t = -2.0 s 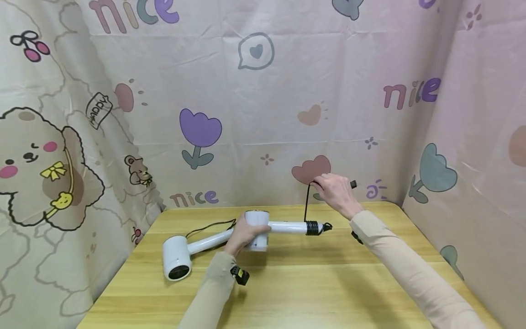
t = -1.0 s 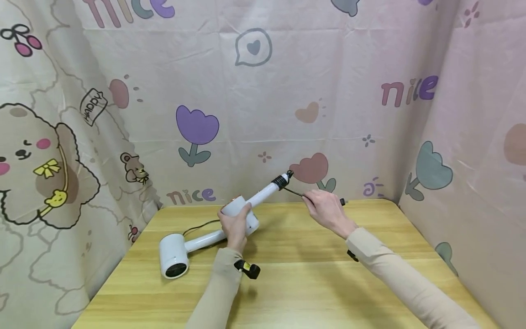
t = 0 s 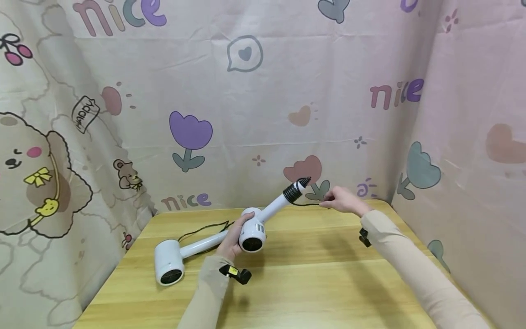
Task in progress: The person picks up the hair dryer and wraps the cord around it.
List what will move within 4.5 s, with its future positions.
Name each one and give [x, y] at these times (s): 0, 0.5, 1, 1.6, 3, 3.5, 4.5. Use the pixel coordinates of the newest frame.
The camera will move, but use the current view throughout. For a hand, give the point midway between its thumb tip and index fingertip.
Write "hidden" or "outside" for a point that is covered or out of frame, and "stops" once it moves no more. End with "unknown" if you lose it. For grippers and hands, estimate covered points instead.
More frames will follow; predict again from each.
white hair dryer with black cord: [261, 220] [263, 232] [267, 233] [259, 215] [274, 233] [284, 242] [291, 242]
left hand: [251, 218] [254, 230] [253, 227] [240, 213] [257, 229] [268, 236] [277, 238]
right hand: [317, 209] [309, 202] [302, 204] [297, 207] [299, 227] [309, 241] [313, 246]

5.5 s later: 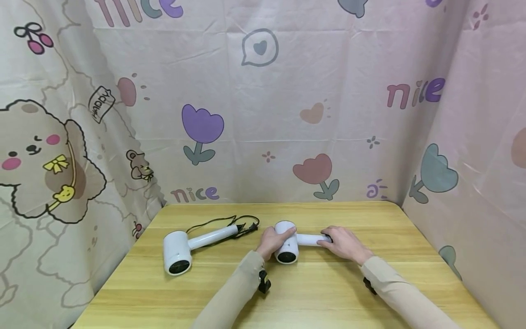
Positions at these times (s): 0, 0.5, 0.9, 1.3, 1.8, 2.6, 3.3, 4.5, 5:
white hair dryer with black cord: [189, 245] [189, 245] [189, 245] [189, 245] [189, 245] [191, 244] [190, 241] [193, 194] [197, 194]
left hand: [282, 234] [274, 230] [267, 229] [247, 230] [219, 232] [172, 242] [168, 241] [172, 196] [177, 195]
right hand: [316, 240] [317, 236] [321, 234] [325, 227] [320, 231] [318, 232] [316, 233] [271, 230] [249, 244]

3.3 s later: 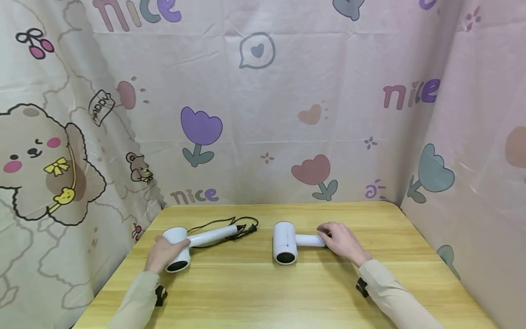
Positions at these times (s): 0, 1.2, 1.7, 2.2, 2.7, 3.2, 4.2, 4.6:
white hair dryer with black cord: [190, 242] [192, 196] [196, 195] [205, 200] [217, 211] [221, 217] stops
left hand: [167, 242] [171, 197] [176, 196] [185, 200] [197, 209] [203, 213] stops
right hand: [314, 234] [270, 231] [247, 244] [229, 256] [261, 196] [263, 218] [262, 216] [277, 200]

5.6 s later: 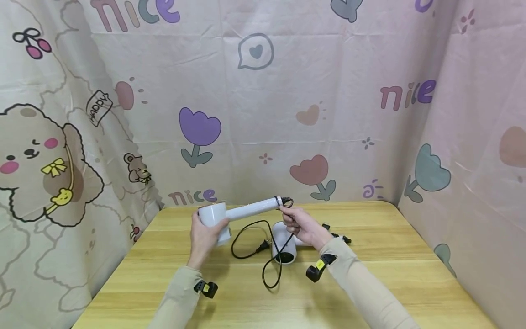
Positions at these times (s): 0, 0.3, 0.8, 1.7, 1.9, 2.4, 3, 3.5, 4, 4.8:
white hair dryer with black cord: [227, 217] [229, 217] [229, 221] [230, 224] [230, 221] [230, 223] [229, 217] [236, 220] [240, 227] [234, 220]
left hand: [207, 215] [209, 215] [211, 216] [212, 217] [210, 216] [216, 220] [215, 218] [221, 220] [226, 223] [217, 215]
right hand: [277, 211] [279, 213] [273, 217] [275, 217] [273, 217] [273, 217] [277, 214] [285, 211] [291, 204] [283, 206]

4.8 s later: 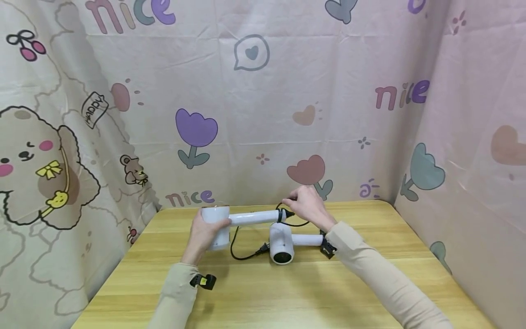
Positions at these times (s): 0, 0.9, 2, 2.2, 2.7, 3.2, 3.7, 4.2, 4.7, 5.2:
white hair dryer with black cord: [231, 220] [224, 210] [237, 225] [239, 228] [235, 222] [232, 210] [227, 208] [235, 214] [242, 217] [246, 222]
left hand: [214, 216] [208, 210] [224, 224] [224, 224] [219, 219] [214, 210] [209, 208] [221, 213] [231, 216] [234, 224]
right hand: [280, 206] [278, 212] [287, 202] [283, 207] [278, 209] [276, 205] [273, 203] [277, 205] [288, 199] [294, 189]

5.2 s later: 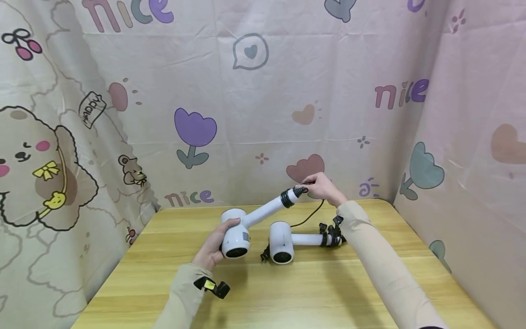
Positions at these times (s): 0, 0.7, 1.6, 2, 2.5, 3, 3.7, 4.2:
white hair dryer with black cord: [246, 222] [239, 215] [235, 198] [241, 202] [247, 209] [251, 215] [252, 213] [249, 204]
left hand: [233, 224] [224, 211] [217, 199] [227, 201] [235, 209] [240, 216] [237, 209] [230, 202]
right hand: [293, 189] [282, 185] [277, 185] [280, 185] [288, 177] [290, 177] [294, 179] [292, 185]

